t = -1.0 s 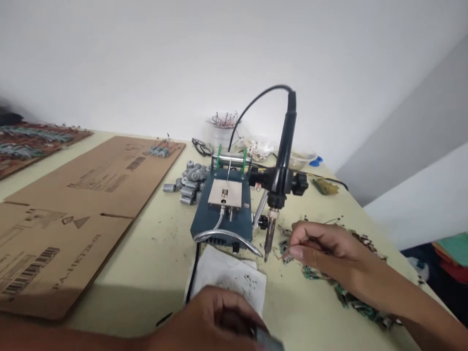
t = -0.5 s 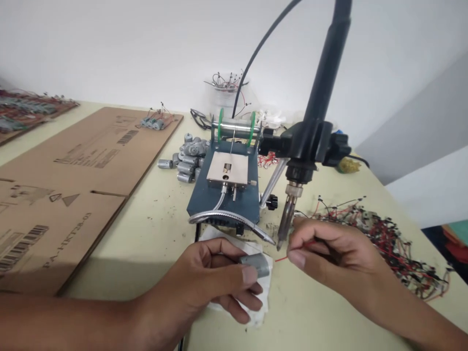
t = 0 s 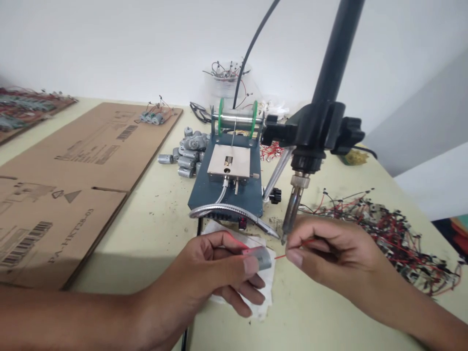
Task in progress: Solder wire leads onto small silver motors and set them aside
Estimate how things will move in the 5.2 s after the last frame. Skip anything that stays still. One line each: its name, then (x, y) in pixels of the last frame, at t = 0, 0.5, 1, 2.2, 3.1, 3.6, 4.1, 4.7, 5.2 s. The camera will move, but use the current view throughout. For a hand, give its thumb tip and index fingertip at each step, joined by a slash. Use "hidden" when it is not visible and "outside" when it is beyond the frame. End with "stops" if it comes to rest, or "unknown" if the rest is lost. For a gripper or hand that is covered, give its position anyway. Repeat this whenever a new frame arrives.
small silver motor: (257, 258) (257, 259) (257, 257) (257, 256) (254, 243) (255, 245) (256, 245) (260, 246) (259, 246)
red wire lead: (297, 253) (295, 250) (295, 253) (297, 249) (299, 237) (299, 237) (300, 237) (308, 239) (307, 239)
left hand: (268, 256)/(253, 259) (266, 254)/(251, 258) (267, 254)/(254, 262) (265, 254)/(252, 257) (264, 244)/(253, 249) (264, 247)/(252, 250) (267, 248)/(252, 252) (270, 250)/(259, 251) (270, 250)/(262, 252)
right hand: (285, 248)/(292, 260) (284, 245)/(290, 259) (286, 249)/(292, 262) (287, 249)/(292, 258) (287, 232)/(294, 246) (287, 230)/(295, 246) (286, 234)/(295, 244) (292, 233)/(300, 244) (292, 235)/(301, 248)

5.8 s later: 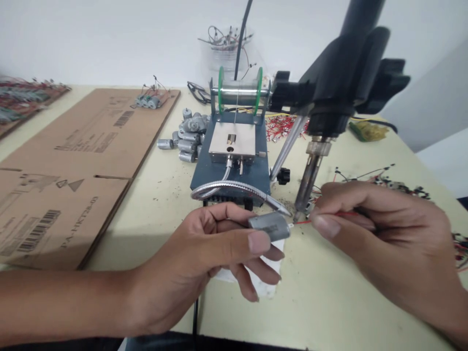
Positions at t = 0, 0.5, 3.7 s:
red wire lead: (322, 217) (322, 218) (346, 322)
left hand: (282, 231)/(262, 234) (280, 228)/(266, 231) (294, 327)/(263, 293)

